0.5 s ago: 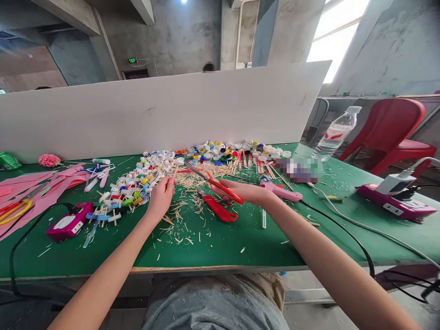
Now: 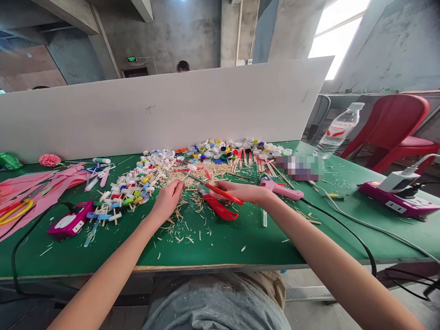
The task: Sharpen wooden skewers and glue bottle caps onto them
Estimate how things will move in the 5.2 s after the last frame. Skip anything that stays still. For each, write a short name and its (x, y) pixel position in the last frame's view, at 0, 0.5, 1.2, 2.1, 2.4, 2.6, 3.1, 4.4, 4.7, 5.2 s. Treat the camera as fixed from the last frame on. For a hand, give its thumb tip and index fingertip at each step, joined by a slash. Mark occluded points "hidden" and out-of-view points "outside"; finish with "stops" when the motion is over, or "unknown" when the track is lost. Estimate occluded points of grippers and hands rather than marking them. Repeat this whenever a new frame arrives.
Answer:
white bottle cap: (192, 168) (195, 170) (200, 172) (193, 180) (205, 163) (207, 162) (202, 161) (191, 174) (189, 176) (192, 176)
left hand: (183, 183)/(183, 192) (186, 186)/(186, 194) (179, 178)/(176, 172) (193, 174)/(185, 188) (190, 172)/(183, 167) (194, 177)/(193, 178) (191, 176)/(192, 179) (199, 176)/(187, 179) (193, 171)/(184, 184) (185, 167)/(183, 186)
right hand: (206, 195)/(217, 197) (208, 200)/(216, 197) (213, 191)/(221, 191) (210, 196)/(217, 196) (209, 184)/(223, 189) (206, 185)/(222, 191) (205, 184)/(224, 192) (216, 190)/(218, 187) (214, 191)/(216, 187) (216, 191)/(217, 191)

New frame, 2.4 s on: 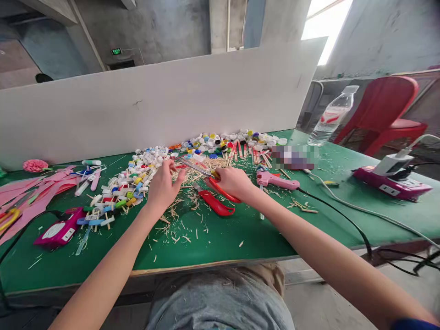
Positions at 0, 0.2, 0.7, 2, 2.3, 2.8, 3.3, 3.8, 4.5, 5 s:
scissors with red and yellow handles: (210, 176) (209, 176) (206, 176) (205, 180) (203, 182) (202, 182) (211, 174) (207, 178) (204, 181) (201, 185)
white bottle cap: (197, 159) (199, 157) (194, 157) (184, 172) (181, 174) (184, 173) (198, 154) (198, 158) (187, 174) (192, 167)
left hand: (183, 169)/(176, 165) (187, 174)/(187, 175) (185, 173)/(186, 176) (192, 173)/(181, 177) (186, 168)/(177, 182) (177, 165)/(177, 184) (188, 170)/(188, 171) (189, 172)/(189, 177) (182, 167)/(180, 178) (183, 167)/(178, 185)
right hand: (204, 180)/(219, 184) (201, 181)/(218, 186) (200, 181)/(219, 188) (211, 186)/(214, 182) (210, 187)/(211, 183) (211, 187)/(213, 186) (205, 177)/(219, 183) (200, 182)/(215, 189) (213, 187)/(212, 183) (210, 190)/(212, 189)

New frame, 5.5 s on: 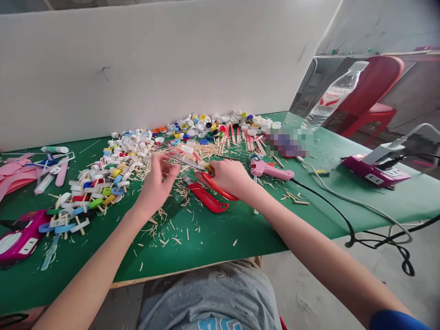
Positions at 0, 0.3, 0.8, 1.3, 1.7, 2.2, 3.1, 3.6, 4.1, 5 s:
scissors with red and yellow handles: (204, 170) (204, 171) (204, 175) (197, 171) (195, 179) (203, 173) (197, 179) stops
white bottle cap: (187, 148) (188, 150) (193, 158) (186, 161) (183, 170) (193, 162) hidden hidden (190, 166) (212, 158)
short sharpened wooden skewer: hidden hidden hidden hidden hidden hidden (165, 163) (167, 173) (161, 185) (205, 166)
left hand: (178, 165)/(172, 161) (179, 166)/(184, 169) (182, 170)/(186, 183) (178, 148)/(177, 150) (175, 156)/(175, 169) (171, 164)/(170, 158) (160, 165)/(161, 165) (163, 173)/(165, 179) (163, 185)/(161, 181) (200, 169)/(207, 167)
right hand: (196, 173)/(214, 179) (192, 178)/(213, 180) (197, 175)/(209, 178) (203, 177)/(206, 175) (201, 182)/(203, 180) (197, 173)/(208, 173) (172, 152)/(172, 154) (179, 170)/(184, 179) (186, 154)/(183, 171) (206, 156)/(208, 164)

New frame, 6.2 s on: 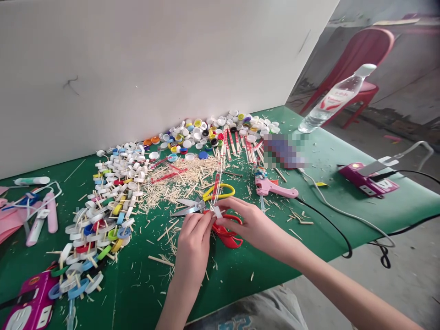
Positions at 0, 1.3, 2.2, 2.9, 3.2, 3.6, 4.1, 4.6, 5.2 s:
white bottle cap: (218, 212) (231, 194) (237, 181) (246, 180) stops
short sharpened wooden skewer: (212, 214) (227, 197) (233, 185) (242, 185) stops
pink hot glue gun: (272, 188) (270, 188) (301, 183) (295, 194) (292, 192) (291, 191) (288, 190) stops
left hand: (210, 222)/(217, 213) (227, 200)/(228, 200) (231, 186)/(234, 187) (242, 186)/(244, 188) stops
right hand: (217, 219)/(214, 209) (281, 193)/(281, 182) (296, 189)/(292, 192) (294, 200)/(280, 199) (292, 196)/(280, 199) (290, 197)/(278, 197) (287, 198)/(277, 200) (286, 196)/(272, 194) (285, 198)/(271, 192)

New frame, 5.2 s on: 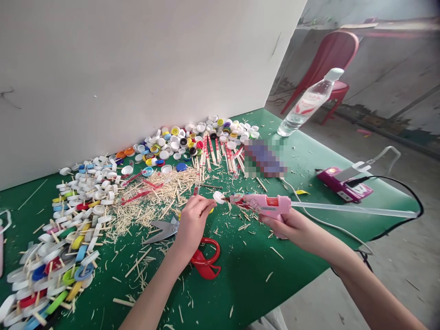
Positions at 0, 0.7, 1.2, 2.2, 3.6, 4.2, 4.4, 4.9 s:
white bottle cap: (219, 197) (197, 197) (159, 203) hidden hidden hidden hidden hidden
short sharpened wooden skewer: (214, 203) (194, 205) (156, 211) hidden hidden hidden hidden hidden
pink hot glue gun: (264, 204) (257, 196) (254, 198) stops
black power plug with cord: (355, 182) (355, 182) (355, 182) (355, 182) (355, 182) (371, 189) stops
left hand: (214, 205)/(217, 204) (194, 206)/(196, 205) (157, 215)/(160, 215) outside/(61, 329) (238, 303)/(225, 325) (367, 260)/(350, 238) (390, 272)/(367, 249) (370, 233)/(367, 208)
right hand: (259, 217)/(247, 207) (259, 203)/(256, 198) (271, 211)/(276, 202) (210, 253)/(213, 243) (367, 210)/(366, 214) (353, 183)/(351, 187) (356, 183)/(354, 188) (354, 183)/(356, 191)

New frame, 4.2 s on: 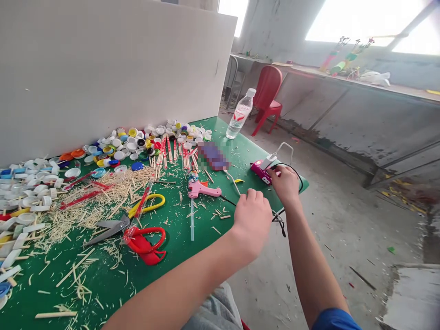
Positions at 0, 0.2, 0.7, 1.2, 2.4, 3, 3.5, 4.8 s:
pink hot glue gun: (201, 190) (201, 190) (201, 190) (201, 190) (201, 190) (201, 190) (201, 190) (210, 180)
black power plug with cord: (275, 171) (274, 170) (274, 169) (273, 167) (272, 167) (297, 146) (243, 179) hidden
left hand: (267, 216)/(260, 205) (278, 221)/(270, 210) (274, 200)/(274, 184) (277, 189)/(277, 182) (274, 189)/(274, 190) (271, 192)/(274, 190) (255, 275)/(254, 235) (136, 255)/(146, 238)
right hand: (268, 168)/(269, 172) (269, 168)/(270, 172) (268, 168)/(271, 174) (269, 167)/(269, 169) (271, 167)/(270, 168) (300, 138)/(300, 143) (240, 174)/(246, 182) (218, 179)/(216, 181)

